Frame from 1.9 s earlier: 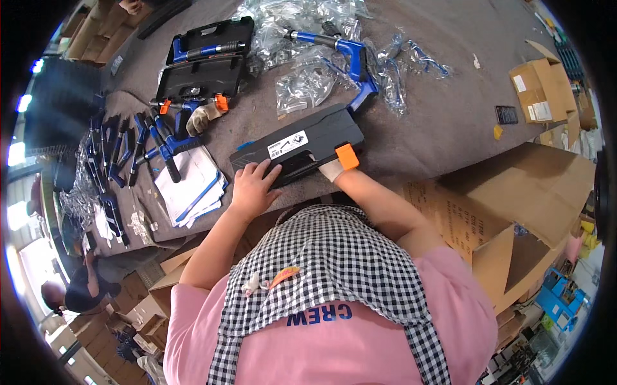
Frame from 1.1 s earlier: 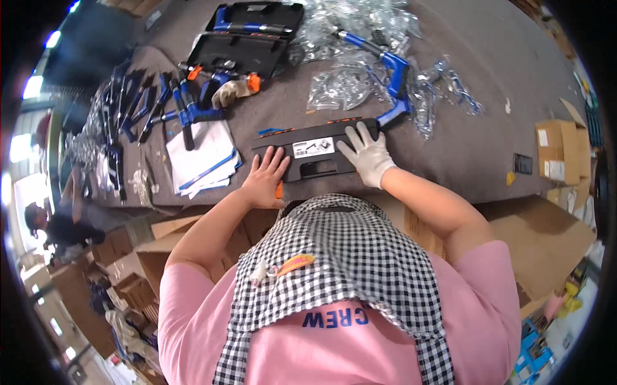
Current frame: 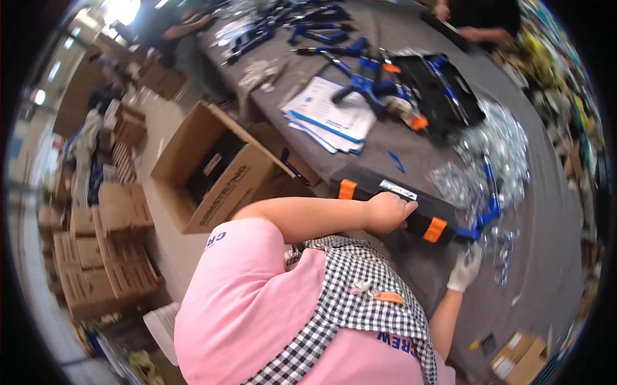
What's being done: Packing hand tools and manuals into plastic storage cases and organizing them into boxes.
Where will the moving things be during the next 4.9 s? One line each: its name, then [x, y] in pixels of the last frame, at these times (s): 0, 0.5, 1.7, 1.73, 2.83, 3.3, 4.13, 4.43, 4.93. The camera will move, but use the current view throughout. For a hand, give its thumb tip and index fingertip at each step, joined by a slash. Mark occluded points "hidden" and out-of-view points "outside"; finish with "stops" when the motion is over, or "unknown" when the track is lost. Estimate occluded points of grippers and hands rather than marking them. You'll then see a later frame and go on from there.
black tool case with orange latches: [395, 201] [164, 146] hidden hidden hidden hidden hidden hidden hidden
black tool case with orange latches: [436, 92] [436, 92] [436, 92] [436, 92] [403, 191] [424, 196] [424, 191] stops
clear bag of metal parts: hidden hidden hidden hidden hidden [451, 126] [384, 198] [383, 192] [382, 201]
clear bag with blue accessory: hidden hidden hidden hidden hidden hidden [473, 219] [405, 208] [406, 214]
left hand: [401, 220]/[405, 206] [168, 147]/[165, 131] [413, 109]/[407, 130] [425, 116]/[416, 138] [384, 133]/[393, 131] [449, 139]/[453, 129] [373, 199]/[385, 189] [381, 212]/[383, 200] [388, 185]/[393, 175]
right hand: [461, 252]/[474, 242] [409, 177]/[410, 165] [376, 210]/[382, 204] [375, 214]/[381, 209] [405, 239]/[402, 242] [409, 245]/[396, 259] [474, 239]/[474, 232] [416, 222]/[414, 221] [417, 229]/[417, 217]

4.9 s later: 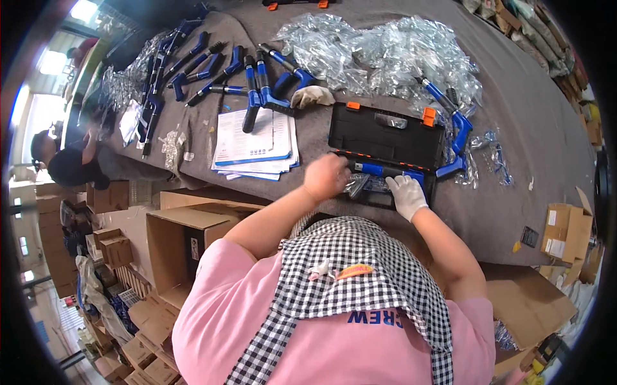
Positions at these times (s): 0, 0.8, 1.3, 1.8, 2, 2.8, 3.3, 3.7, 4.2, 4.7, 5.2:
black tool case with orange latches: [383, 156] [383, 156] [383, 156] [383, 156] [383, 156] [385, 177] [384, 184] [377, 182] [384, 184] [348, 195] [166, 284]
white and blue instruction sheet: [253, 137] [251, 136] [356, 154] [380, 154] [387, 157] hidden hidden hidden hidden hidden hidden
left hand: [345, 175]/[343, 163] [272, 160]/[272, 146] [376, 195]/[383, 179] [371, 165]/[374, 144] [375, 134]/[368, 125] [341, 192]/[340, 172] [343, 204]/[353, 166] [332, 207]/[352, 173] [354, 214]/[360, 178] [371, 225]/[363, 214] [173, 275]/[176, 283]
right hand: [398, 192]/[391, 180] [392, 184]/[393, 167] [394, 164]/[392, 168] [401, 173]/[421, 148] [390, 191]/[390, 184] [378, 188]/[383, 176] [405, 215]/[413, 183] [407, 203]/[398, 187] [408, 215]/[415, 186] [457, 187]/[456, 181] [358, 160]/[353, 157]

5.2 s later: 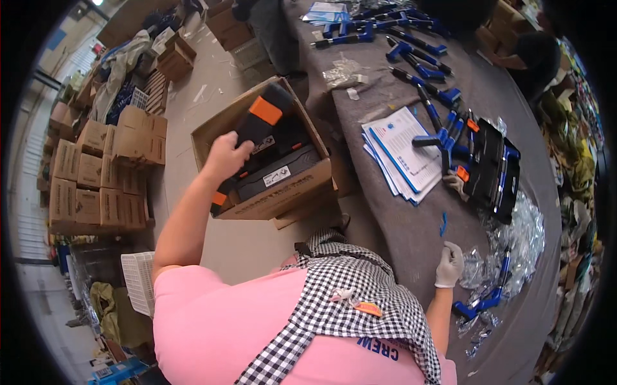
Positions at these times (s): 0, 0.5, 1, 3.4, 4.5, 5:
black tool case with orange latches: [247, 144] [257, 144] [269, 141] stops
open cardboard carton: [262, 154] [262, 154] [290, 135] [269, 141] stops
clear bag of metal parts: hidden hidden hidden [450, 246] [406, 245] [406, 245]
left hand: [251, 144]/[243, 151] [271, 162]/[272, 158] [306, 82]/[307, 77] [440, 239]/[447, 238] [401, 183]/[414, 167] [398, 181]/[409, 172]
right hand: [446, 249]/[447, 245] [419, 220]/[419, 218] [416, 251]/[417, 250] [436, 292]/[441, 290] [410, 275]/[410, 270] [411, 280]/[410, 278]

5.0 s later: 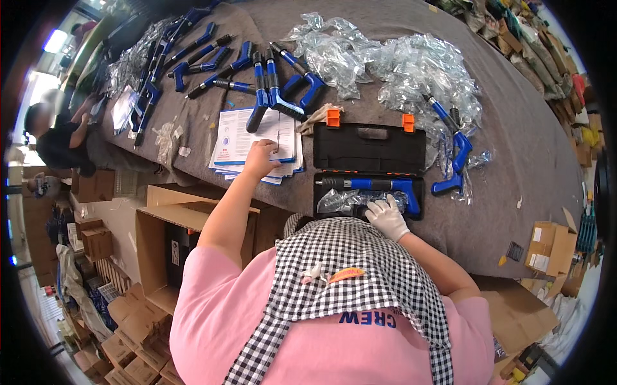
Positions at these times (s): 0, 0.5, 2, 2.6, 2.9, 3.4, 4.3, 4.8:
black tool case with orange latches: [369, 172] [369, 172] [369, 172] [369, 172] [369, 172] [372, 184] [345, 178] [346, 183]
white and blue instruction sheet: [255, 136] [255, 136] [371, 168] [360, 165] [359, 160] [364, 179] hidden hidden
left hand: [277, 166]/[277, 149] [277, 166]/[276, 151] [362, 182]/[366, 161] [351, 166]/[355, 144] [347, 120]/[342, 106] [353, 167]/[353, 149] [287, 185]/[287, 174] [295, 167]/[292, 156]
right hand: [373, 217]/[371, 215] [373, 218]/[372, 213] [401, 174]/[404, 176] [363, 208]/[365, 192] [359, 192]/[358, 187] [374, 203]/[372, 195] [377, 186]/[369, 175] [393, 217]/[398, 203]

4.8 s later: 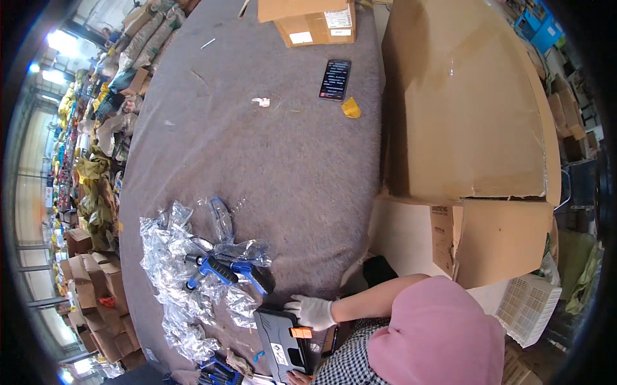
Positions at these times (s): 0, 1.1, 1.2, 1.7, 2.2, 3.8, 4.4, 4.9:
black tool case with orange latches: hidden outside outside outside outside outside outside [458, 380]
black tool case with orange latches: [284, 346] [288, 339] [288, 341] [286, 351] outside outside outside [453, 370]
open cardboard carton: hidden outside outside outside outside outside outside [459, 376]
left hand: [282, 364]/[275, 364] [316, 361]/[292, 357] [315, 361]/[292, 357] [322, 343]/[302, 343] outside outside outside [487, 353]/[492, 348]
right hand: [304, 324]/[292, 316] [296, 321]/[286, 329] [297, 318]/[286, 328] [305, 321]/[284, 322] [286, 288]/[278, 277] outside outside outside

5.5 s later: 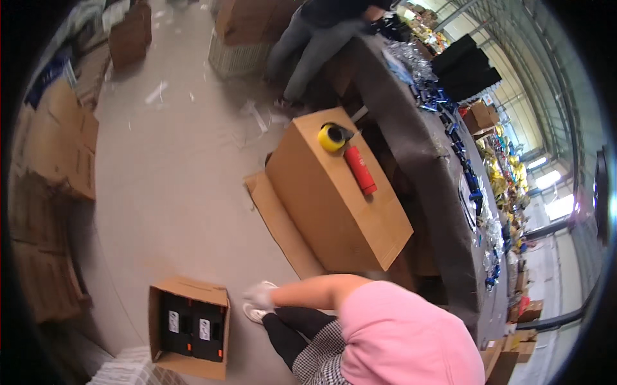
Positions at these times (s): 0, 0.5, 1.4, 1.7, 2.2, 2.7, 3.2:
left hand: [181, 368]/[183, 372] [188, 384]/[183, 380] [436, 329]/[430, 329] [449, 310]/[442, 309] [475, 282]/[468, 277] [481, 272]/[474, 272] [471, 273]/[467, 272]
right hand: [249, 307]/[243, 298] [376, 319]/[372, 318] [448, 342]/[440, 342] [453, 318]/[448, 318] [473, 280]/[466, 278] [479, 281]/[475, 279] [483, 276]/[480, 271]

